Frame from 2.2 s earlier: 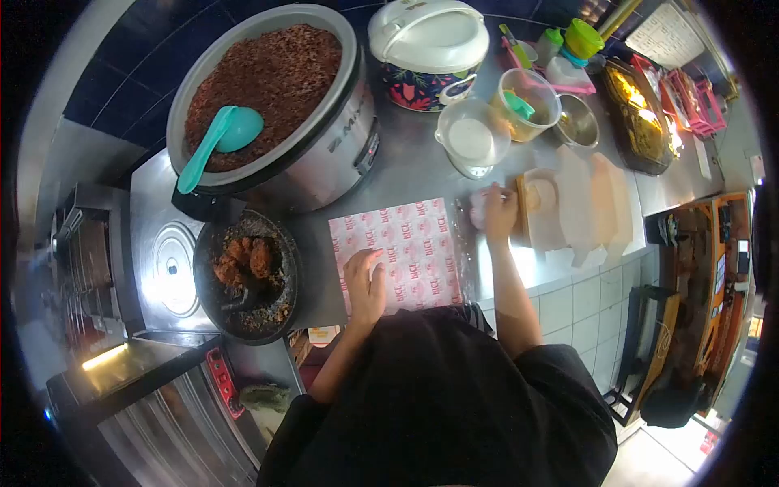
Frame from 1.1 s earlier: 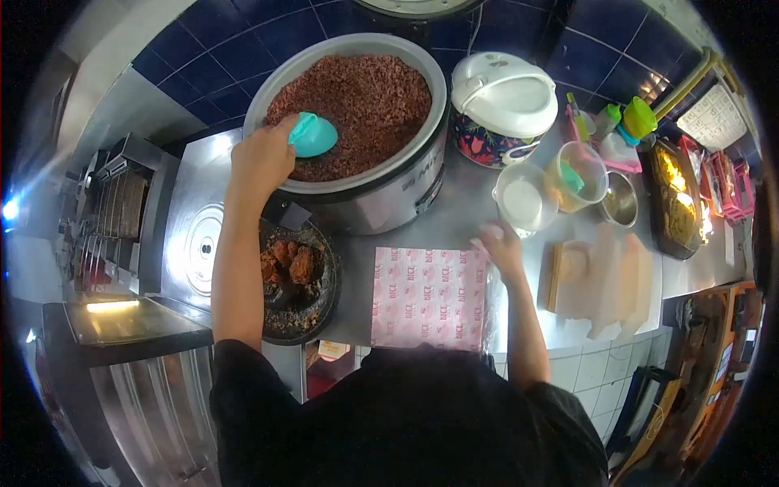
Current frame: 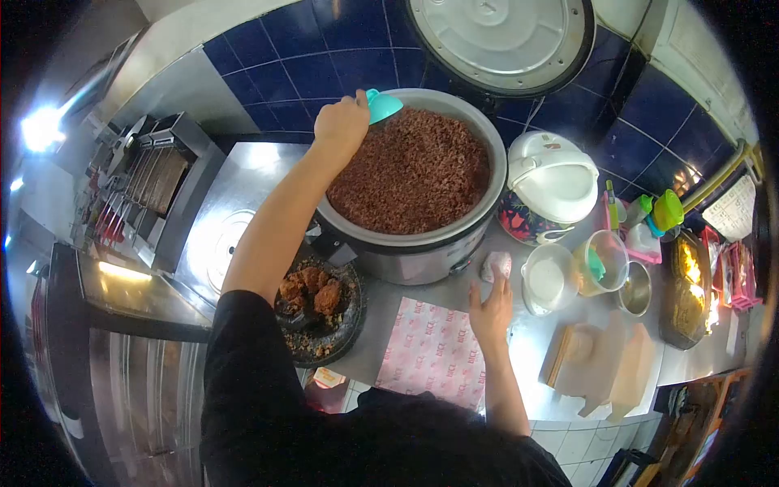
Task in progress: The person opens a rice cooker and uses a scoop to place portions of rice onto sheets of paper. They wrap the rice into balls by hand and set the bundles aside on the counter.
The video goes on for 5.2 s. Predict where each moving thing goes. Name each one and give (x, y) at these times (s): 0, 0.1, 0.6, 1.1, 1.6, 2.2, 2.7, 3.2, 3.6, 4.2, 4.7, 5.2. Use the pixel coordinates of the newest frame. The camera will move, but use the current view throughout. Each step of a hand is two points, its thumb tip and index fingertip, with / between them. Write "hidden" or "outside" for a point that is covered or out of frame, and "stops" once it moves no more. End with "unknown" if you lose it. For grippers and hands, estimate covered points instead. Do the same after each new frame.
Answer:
teal rice scoop: (379, 106) (391, 109) (402, 145) (411, 178) (416, 204) (419, 174) (427, 203) (417, 203) (395, 197) (359, 185) (415, 353) (441, 355)
left hand: (355, 115)/(356, 91) (368, 113)/(368, 97) (385, 143)/(383, 136) (394, 178)/(399, 165) (399, 209)/(408, 197) (401, 178)/(418, 155) (405, 209)/(421, 192) (398, 214)/(409, 208) (384, 201)/(397, 195) (353, 197)/(354, 217) (409, 361)/(414, 351) (419, 373)/(428, 353)
right hand: (475, 281)/(499, 260) (467, 283)/(496, 257) (439, 280)/(480, 236) (441, 279)/(480, 235) (443, 279)/(481, 235) (449, 281)/(480, 237) (446, 281)/(476, 236) (445, 281)/(477, 237) (452, 283)/(483, 239) (496, 344)/(517, 329) (473, 369)/(490, 363) (475, 364)/(477, 360)

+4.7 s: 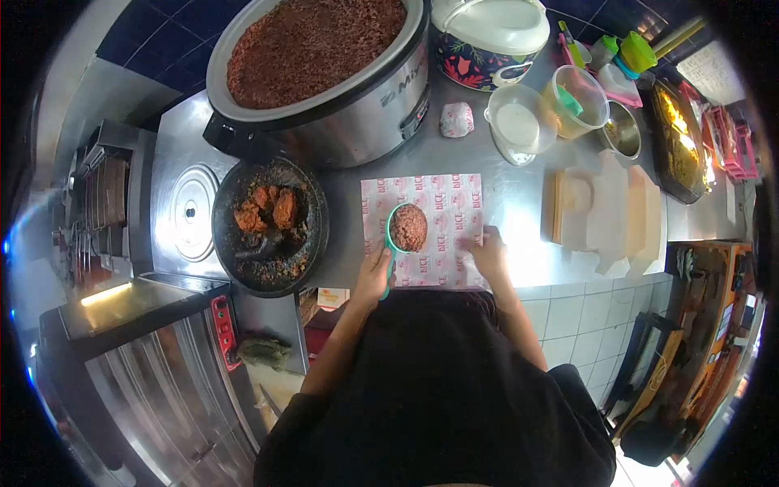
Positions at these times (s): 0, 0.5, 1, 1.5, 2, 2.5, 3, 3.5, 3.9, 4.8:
teal rice scoop: (398, 239) (426, 232) (421, 234) (421, 235) (420, 235) (419, 234) hidden hidden hidden hidden
left hand: (390, 248)/(393, 236) (404, 257)/(406, 232) (400, 260)/(417, 235) (396, 263)/(413, 240) (399, 267)/(415, 243) (400, 268)/(415, 244) (284, 116)/(258, 77) (327, 269)/(325, 261) (324, 293)/(325, 287) (379, 269)/(379, 260)
right hand: (465, 239)/(482, 228) (463, 231)/(465, 227) (469, 234)/(474, 231) (468, 239)/(484, 220) (450, 279)/(446, 262) (451, 280)/(449, 264) (450, 283)/(446, 264) (387, 297)/(381, 277) (381, 295)/(376, 273) (470, 266)/(467, 257)

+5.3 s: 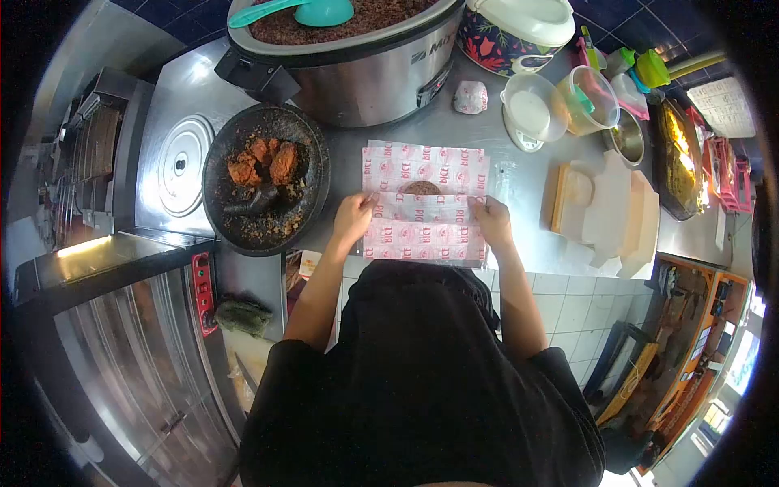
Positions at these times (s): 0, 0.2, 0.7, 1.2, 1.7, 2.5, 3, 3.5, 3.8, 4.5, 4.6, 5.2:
pink printed rice wrapper: (424, 189) (424, 188) (434, 185) (433, 181) (428, 200) (425, 205) (422, 204) (422, 200) (421, 197) (422, 206) (422, 208) (435, 190)
left hand: (380, 193)/(373, 198) (388, 193)/(374, 184) (444, 189)/(429, 150) (435, 180)/(427, 147) (411, 184)/(417, 178) (401, 210)/(408, 201) (393, 218)/(399, 202) (396, 202)/(395, 198) (400, 187)/(400, 174) (403, 212)/(404, 197) (401, 217)/(403, 200) (413, 197)/(412, 193)
right hand: (470, 196)/(471, 205) (470, 196)/(471, 204) (471, 224)/(481, 233) (471, 165)/(479, 141) (412, 236)/(413, 213) (458, 211)/(457, 201) (453, 222)/(449, 213) (453, 206)/(452, 199) (446, 201)/(453, 180) (449, 211)/(448, 204) (448, 217)/(448, 207) (451, 204)/(448, 196)

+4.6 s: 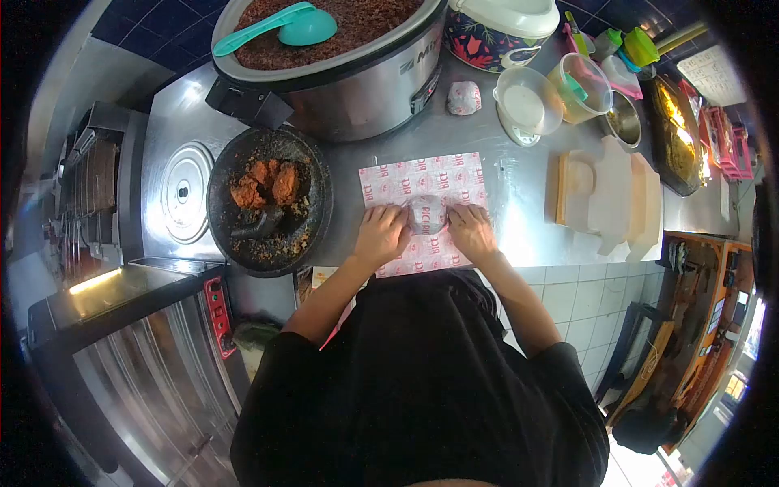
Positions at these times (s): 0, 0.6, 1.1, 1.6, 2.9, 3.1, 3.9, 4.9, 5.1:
teal rice scoop: (288, 26) (288, 26) (288, 26) (288, 26) (288, 26) (299, 32) outside (342, 57) (335, 52)
pink printed rice wrapper: (426, 214) (438, 198) (476, 216) (475, 180) (497, 91) stops
left hand: (407, 225)/(407, 208) (416, 205)/(415, 201) (447, 230)/(459, 218) (459, 183)/(461, 176) (453, 131)/(440, 124) (305, 23)/outside outside (316, 57)/(308, 57) (315, 55)/(305, 56)
right hand: (453, 220)/(452, 211) (455, 208)/(451, 200) (480, 181)/(461, 190) (482, 164)/(465, 163) (476, 148)/(488, 118) (473, 172)/(482, 143) (420, 66)/(451, 21) stops

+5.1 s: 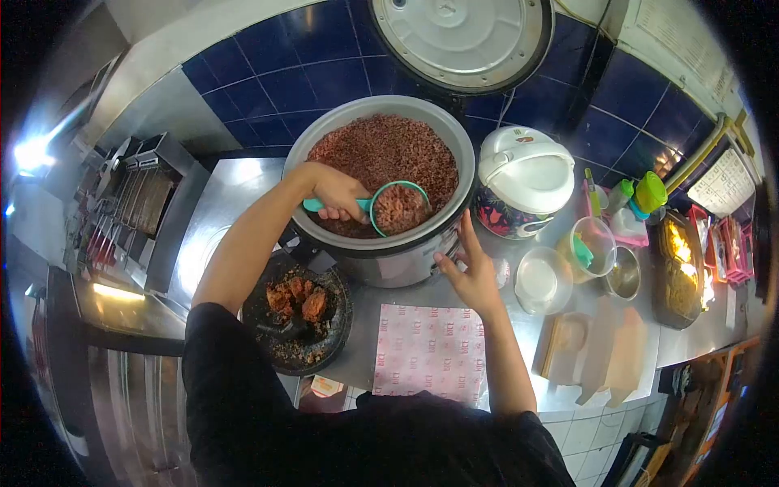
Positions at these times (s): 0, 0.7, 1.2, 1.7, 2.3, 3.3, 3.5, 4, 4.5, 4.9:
teal rice scoop: (380, 207) (391, 215) (349, 176) (396, 187) (387, 213) (393, 214) (392, 214) (379, 215) (329, 182) (410, 355)
left hand: (362, 221)/(355, 219) (356, 219)/(357, 214) (334, 206)/(332, 201) (388, 184)/(374, 191) (384, 213)/(369, 220) (379, 210)/(371, 210) (383, 214)/(367, 220) (369, 203)/(357, 212) (319, 182)/(317, 202) (398, 359)/(403, 371)
right hand: (436, 255)/(471, 206) (435, 254)/(468, 208) (443, 254)/(467, 212) (444, 252)/(468, 211) (443, 252)/(466, 210) (446, 255)/(467, 211) (446, 254)/(468, 211) (448, 257)/(468, 213) (475, 307)/(484, 288) (474, 366)/(497, 356)

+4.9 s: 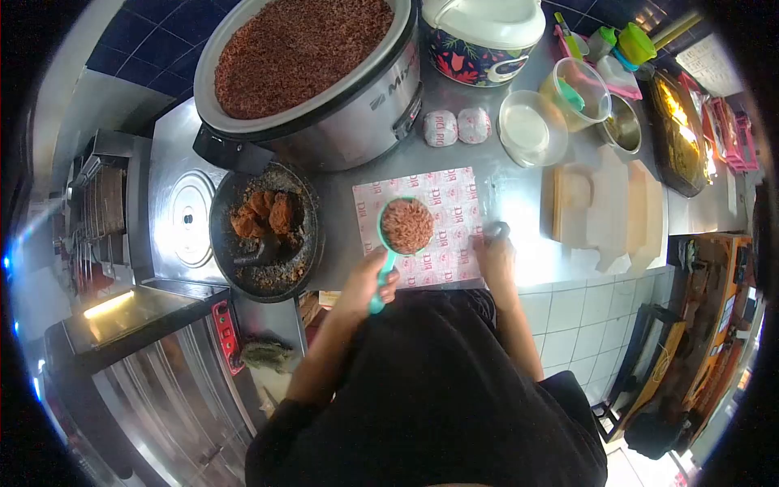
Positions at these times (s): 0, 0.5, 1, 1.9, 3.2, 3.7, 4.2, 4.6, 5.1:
teal rice scoop: (398, 239) (419, 229) (425, 231) (252, 98) hidden hidden hidden hidden (223, 97)
left hand: (381, 245)/(391, 259) (410, 258)/(402, 232) (405, 257)/(412, 230) (256, 127)/(222, 91) (344, 291)/(346, 289) (343, 291)/(345, 287) (348, 286)/(350, 283) (374, 285)/(371, 268) (376, 275)/(379, 261)
right hand: (475, 237)/(497, 222) (471, 234)/(478, 238) (478, 236)/(487, 238) (451, 283)/(442, 263) (383, 294)/(368, 285) (384, 295)/(370, 284) (375, 289)/(372, 283) (383, 281)/(380, 260) (478, 267)/(470, 256)

